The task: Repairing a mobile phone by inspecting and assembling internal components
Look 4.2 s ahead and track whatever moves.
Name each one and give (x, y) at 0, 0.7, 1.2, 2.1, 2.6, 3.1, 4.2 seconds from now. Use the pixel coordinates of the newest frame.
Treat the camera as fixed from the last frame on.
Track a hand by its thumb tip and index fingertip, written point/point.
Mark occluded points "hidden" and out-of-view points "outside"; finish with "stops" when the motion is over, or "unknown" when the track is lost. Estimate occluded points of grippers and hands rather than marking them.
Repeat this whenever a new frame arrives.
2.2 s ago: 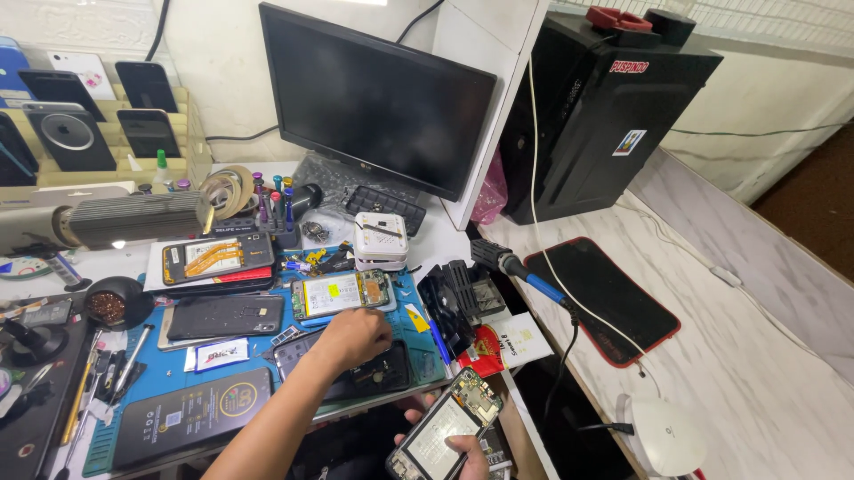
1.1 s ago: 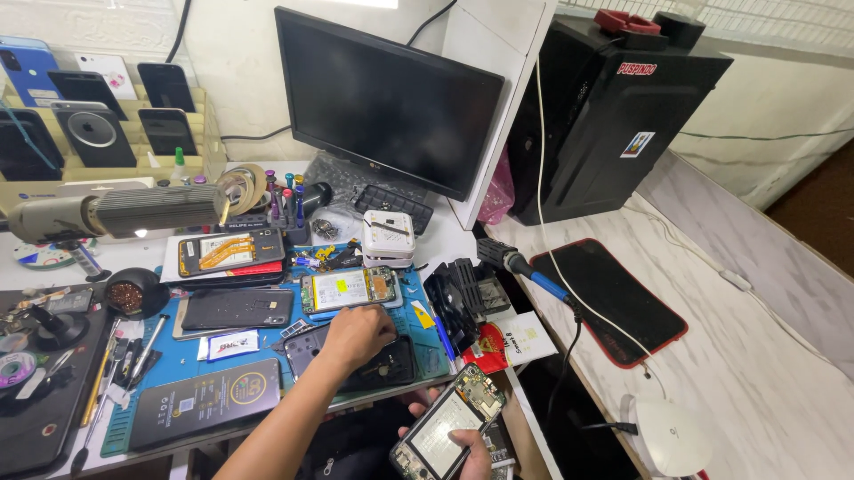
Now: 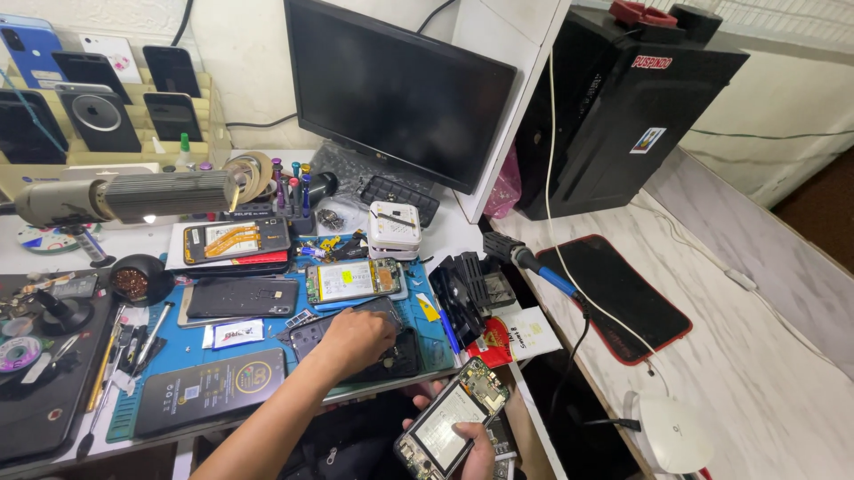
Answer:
left hand: (391, 335)/(384, 342) (398, 322)/(397, 327) (399, 327)/(394, 332) (397, 340)/(391, 344) (389, 333)/(388, 340) (330, 379)/(330, 294) (330, 377)/(326, 305)

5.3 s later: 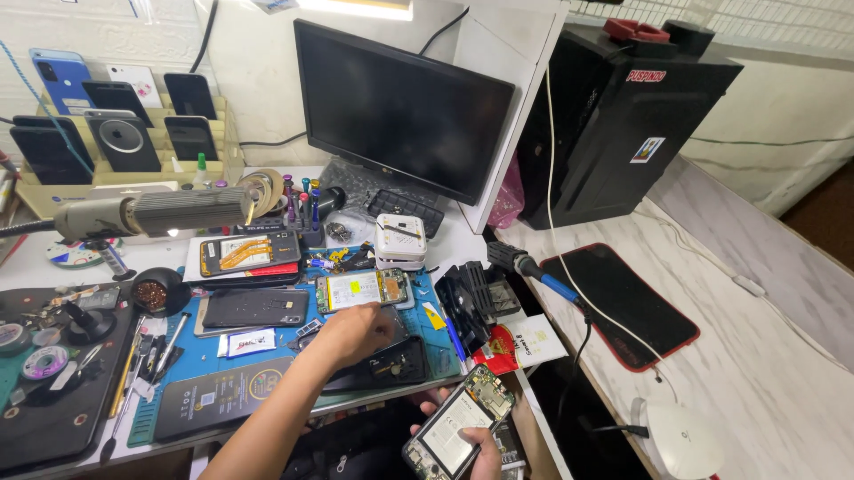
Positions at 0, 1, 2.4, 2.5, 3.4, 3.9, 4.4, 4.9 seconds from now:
blue phone back cover with black inside: (352, 339) (353, 342) (347, 401) (349, 399) (345, 350) stops
left hand: (383, 338)/(383, 342) (328, 388)/(324, 307) (326, 459)/(272, 382) (325, 457)/(274, 380) (344, 385)/(330, 338) (361, 362)/(368, 363) (361, 349)/(346, 356) (402, 350)/(392, 359)

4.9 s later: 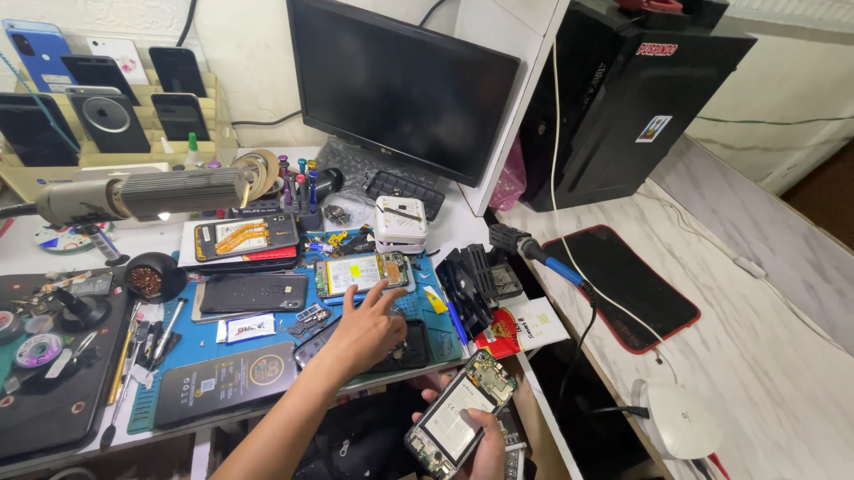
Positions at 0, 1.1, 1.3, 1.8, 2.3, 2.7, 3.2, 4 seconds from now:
blue phone back cover with black inside: (350, 335) (350, 335) (350, 335) (350, 335) (350, 335) (350, 335) (352, 337) (332, 308)
left hand: (404, 334)/(394, 343) (365, 346)/(363, 350) (360, 349)/(364, 349) (367, 344)/(361, 352) (393, 328)/(385, 335) (392, 328)/(388, 329) (342, 390)/(328, 300) (287, 357)/(197, 267)

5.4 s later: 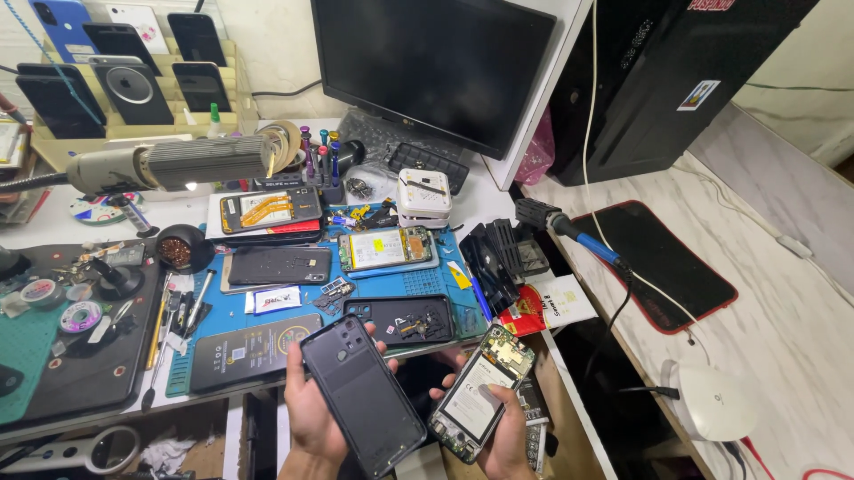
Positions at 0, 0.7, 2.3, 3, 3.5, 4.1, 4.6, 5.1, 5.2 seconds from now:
opened phone with exposed battery and board: (480, 393) (452, 408) (430, 423) (432, 431) (430, 430) (427, 430) (427, 433) (435, 430) (434, 430)
blue phone back cover with black inside: (363, 396) (365, 374) (344, 422) stops
green rubber air blower bulb: hidden hidden hidden (298, 371) (297, 373) (312, 383) (370, 411) (376, 418) (374, 423)
right hand: (491, 383)/(459, 359) (462, 401)/(414, 399) (438, 418)/(397, 420) (439, 426)/(400, 424) (439, 426)/(398, 424) (436, 423)/(397, 424) (436, 465)/(423, 426) (438, 479)/(433, 434) (446, 444)/(422, 439)

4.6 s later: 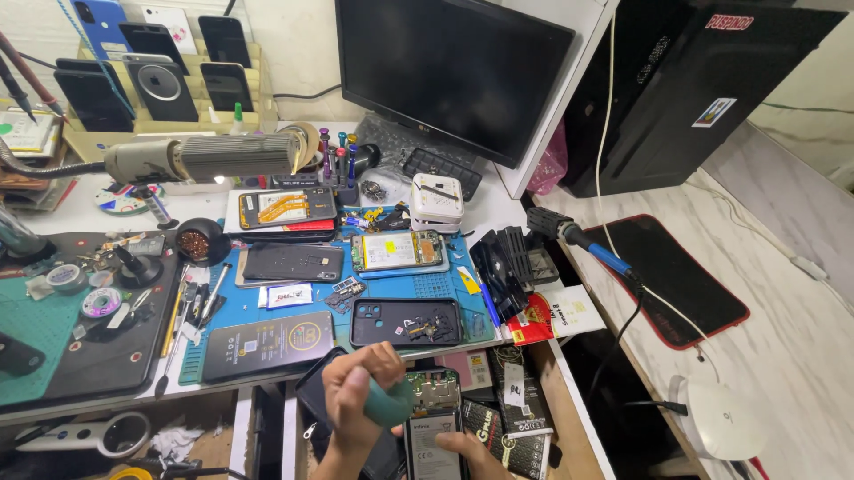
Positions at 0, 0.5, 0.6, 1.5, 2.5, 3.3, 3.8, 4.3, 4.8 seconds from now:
opened phone with exposed battery and board: (434, 432) (441, 430) (440, 430) (446, 425) (445, 421) (446, 409) (470, 405) stops
blue phone back cover with black inside: (344, 417) (344, 417) (344, 417) (344, 417) (366, 402) (381, 367) (459, 392) (458, 384) (446, 375)
green rubber air blower bulb: (384, 400) (390, 406) (389, 411) (146, 421) hidden hidden hidden (173, 453) (173, 453)
left hand: (367, 370)/(387, 389) (360, 389)/(396, 390) (367, 390)/(397, 395) (99, 407)/(165, 399) (343, 417)/(405, 397) (371, 416)/(364, 368) (454, 444)/(423, 388) (452, 443)/(421, 387) (432, 433)/(415, 388)
right hand: (441, 464)/(429, 425) (442, 478)/(439, 434) (451, 445)/(427, 438) (455, 421)/(408, 419) (457, 415)/(414, 401) (469, 398)/(425, 380) (494, 402)/(444, 392) (502, 394)/(430, 381) (500, 397)/(438, 380)

